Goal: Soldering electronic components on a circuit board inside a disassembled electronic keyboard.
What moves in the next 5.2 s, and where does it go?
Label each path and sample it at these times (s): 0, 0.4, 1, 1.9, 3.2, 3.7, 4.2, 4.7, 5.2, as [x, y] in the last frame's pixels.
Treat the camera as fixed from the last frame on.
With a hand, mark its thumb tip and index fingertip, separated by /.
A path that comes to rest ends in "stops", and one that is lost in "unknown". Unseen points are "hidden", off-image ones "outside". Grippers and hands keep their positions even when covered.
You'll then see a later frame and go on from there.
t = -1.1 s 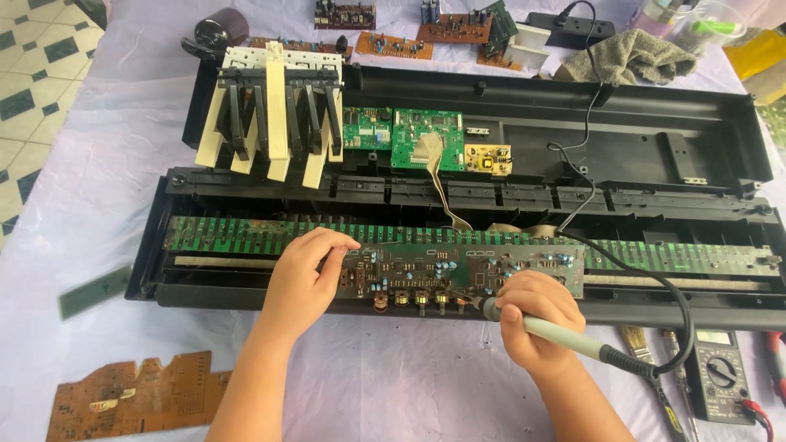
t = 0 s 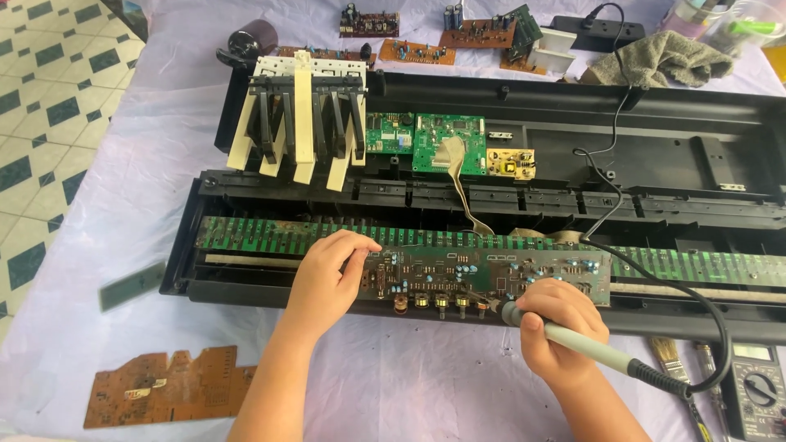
grey soldering iron: [580, 344] [553, 345] [524, 348] [549, 336] [545, 311] [562, 304] [598, 290] [592, 289] [605, 286]
right hand: [529, 315]/[522, 309] [493, 323]/[499, 307] [464, 339]/[469, 310] [483, 305]/[487, 305] [477, 298]/[477, 292] [502, 280]/[497, 295] [547, 266]/[530, 285] [535, 266]/[522, 285] [552, 262]/[537, 286]

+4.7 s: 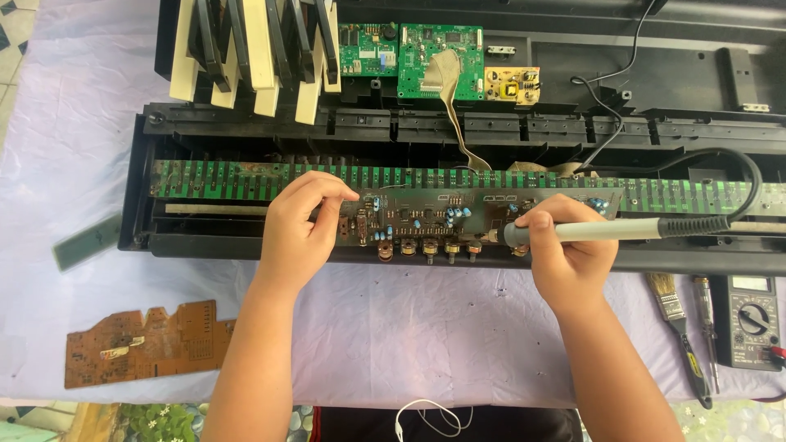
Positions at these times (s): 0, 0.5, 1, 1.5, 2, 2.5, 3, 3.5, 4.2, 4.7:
grey soldering iron: [602, 230] [617, 226] [622, 225] [622, 205] [616, 207] [618, 207] [619, 208] [619, 208] [585, 236] [570, 230]
left hand: [337, 189]/[356, 202] [339, 188]/[357, 198] [326, 185]/[354, 192] [425, 251]/[432, 259] [428, 246]/[436, 256] [431, 243]/[436, 256] [433, 247]/[436, 259] [432, 248]/[437, 258] [381, 210]/[377, 180] [381, 213]/[375, 191]
right hand: [539, 206]/[522, 227] [558, 200]/[538, 227] [568, 195]/[543, 222] [570, 183]/[539, 208] [564, 186]/[536, 210] [565, 185]/[537, 212] [567, 186]/[538, 211] [566, 186]/[539, 211] [525, 223]/[505, 225] [504, 222]/[486, 219]

